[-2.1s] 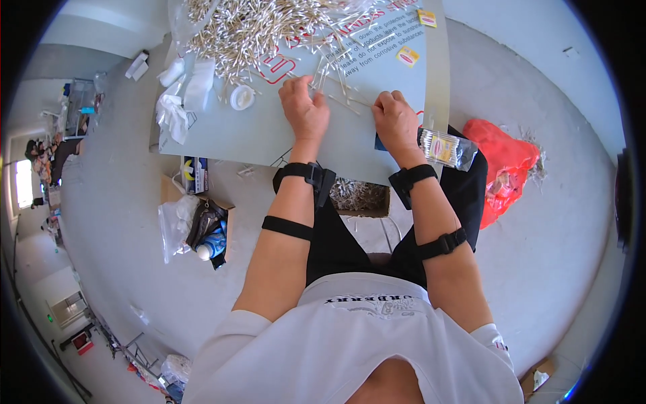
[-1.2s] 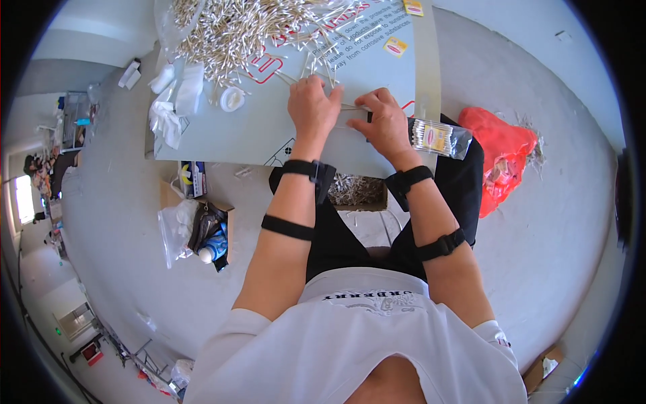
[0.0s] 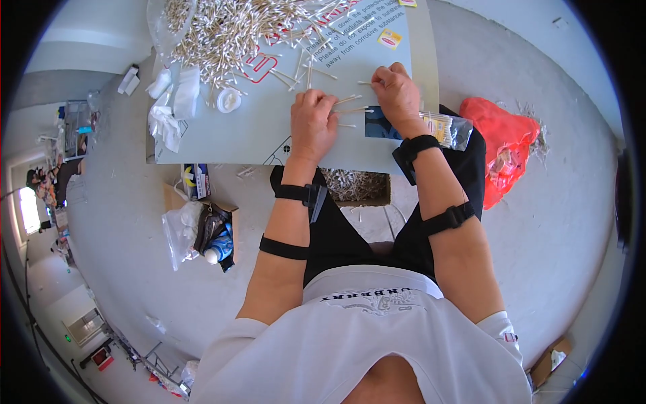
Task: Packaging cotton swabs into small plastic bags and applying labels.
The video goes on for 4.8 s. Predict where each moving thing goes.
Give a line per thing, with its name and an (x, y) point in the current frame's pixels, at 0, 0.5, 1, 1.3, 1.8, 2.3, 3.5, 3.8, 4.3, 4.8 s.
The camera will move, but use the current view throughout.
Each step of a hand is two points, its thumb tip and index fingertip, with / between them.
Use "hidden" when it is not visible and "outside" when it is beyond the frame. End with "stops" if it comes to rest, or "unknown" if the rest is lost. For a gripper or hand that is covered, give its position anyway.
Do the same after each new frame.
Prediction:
row of wooden cotton swabs: (348, 106) (352, 113) (355, 116) (359, 116) (365, 119) (359, 120) (359, 121) (360, 121) (361, 120) (364, 126)
left hand: (330, 113)/(336, 104) (355, 136)/(345, 99) (350, 115)/(328, 89) (363, 133)/(345, 98) (368, 145)/(361, 106) (361, 146)/(347, 107) (361, 145)/(350, 106) (359, 146)/(351, 107) (362, 145)/(353, 107) (366, 155)/(354, 113)
right hand: (376, 82)/(375, 83) (374, 84)/(372, 80) (378, 94)/(368, 83) (381, 89)/(378, 79) (367, 92)/(364, 90) (374, 134)/(375, 125) (371, 131)/(376, 130) (374, 132)/(379, 128) (375, 131)/(380, 113) (378, 130)/(381, 130)

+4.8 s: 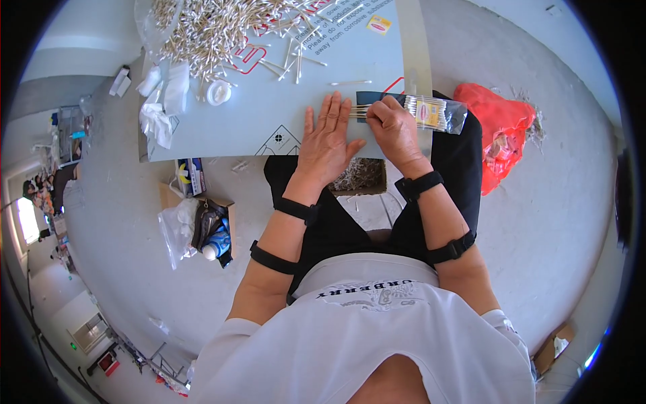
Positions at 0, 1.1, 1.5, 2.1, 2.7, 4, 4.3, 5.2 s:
small bunch of wooden cotton swabs: hidden hidden (326, 72) (344, 77) (333, 80) (333, 80) (335, 79) (349, 83)
left hand: (360, 142)/(345, 100) (306, 76)/(295, 74) (315, 84)/(313, 78) (324, 69)/(324, 68) (280, 64)/(278, 61) (299, 74)/(295, 74) (310, 80)/(305, 80) (327, 65)/(331, 55)
right hand: (370, 117)/(373, 116) (367, 84)/(366, 80) (365, 86)/(361, 87) (361, 88)/(366, 73) (362, 88)/(366, 73) unknown

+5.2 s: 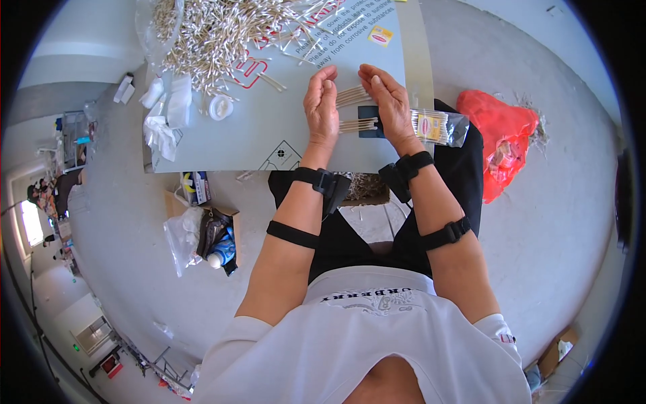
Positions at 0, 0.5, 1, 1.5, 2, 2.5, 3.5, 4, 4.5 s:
left hand: (328, 79)/(333, 67) (330, 79)/(341, 71) (331, 78)/(340, 72) (329, 78)/(339, 72) (340, 81)/(340, 76) (345, 90)/(342, 87) (342, 84)/(339, 81) (333, 76)/(332, 70) (300, 64)/(303, 58)
right hand: (375, 75)/(363, 66) (376, 80)/(364, 72) (368, 88)/(364, 77) (369, 99)/(367, 98) (369, 100)/(368, 97) (368, 97)/(367, 95) (370, 104)/(369, 99) (367, 98)/(366, 96) (368, 98)/(367, 97)

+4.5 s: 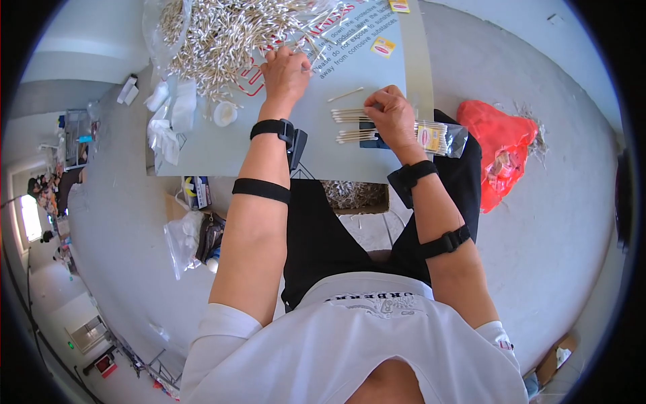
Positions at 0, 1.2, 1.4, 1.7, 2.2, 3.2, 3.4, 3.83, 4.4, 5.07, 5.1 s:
clear plastic bag of cotton swabs with yellow label: (440, 138) (440, 138) (440, 138) (440, 138) (440, 138) (424, 135) (429, 135) (424, 134) (423, 135) (431, 134) (431, 134)
row of wooden cotton swabs: (356, 135) (363, 125) (363, 126) (362, 126) (368, 129) (394, 129) (397, 132) (396, 131) hidden hidden hidden
left hand: (302, 73)/(305, 67) (348, 104)/(346, 88) (344, 106)/(343, 91) (338, 109)/(332, 89) (377, 151)/(359, 110) (408, 155)/(400, 115) (404, 140)/(388, 103) (383, 114)/(375, 89) (386, 108)/(391, 92) (405, 149)/(407, 148) (405, 149)/(407, 147)
right hand: (369, 108)/(367, 107) (380, 101)/(376, 87) (388, 102)/(383, 87) (386, 100)/(380, 86) (382, 139)/(374, 114) (413, 138)/(422, 110) (449, 124)/(451, 112) (443, 116)/(436, 118) (443, 117)/(432, 120) (424, 140)/(430, 143) (424, 140)/(429, 143)

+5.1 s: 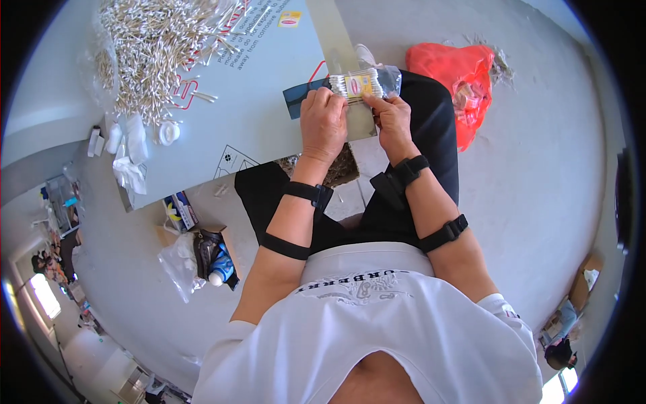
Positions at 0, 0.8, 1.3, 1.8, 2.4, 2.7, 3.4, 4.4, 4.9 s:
left hand: (345, 107)/(344, 105) (339, 111)/(336, 110) (343, 103)/(339, 104) (340, 114)/(338, 112) (333, 109)/(330, 109) (336, 119)/(333, 115) (342, 105)/(340, 102) (315, 125)/(310, 125) (233, 112)/(228, 115)

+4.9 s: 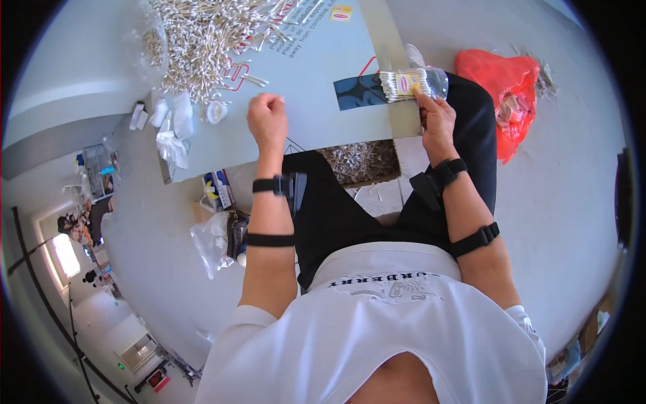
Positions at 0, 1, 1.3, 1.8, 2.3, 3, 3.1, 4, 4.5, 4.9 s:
single wooden cotton swab: (255, 81) (377, 110) (391, 103) hidden hidden hidden hidden hidden hidden hidden
left hand: (282, 99)/(277, 102) (357, 113)/(354, 114) (370, 104)/(368, 105) (365, 82)/(350, 65) (358, 66)/(338, 53) (301, 68)/(299, 66) (289, 62)/(287, 56) (270, 65)/(268, 56) (281, 82)/(273, 77) (284, 88)/(280, 85)
right hand: (415, 91)/(417, 95) (414, 90)/(414, 94) (412, 91)/(415, 97) (434, 68)/(425, 77) (439, 71)/(443, 71) (345, 92)/(339, 76) (336, 87)/(326, 67) (324, 55)/(318, 36) (324, 47)/(325, 45) (333, 51)/(335, 49)

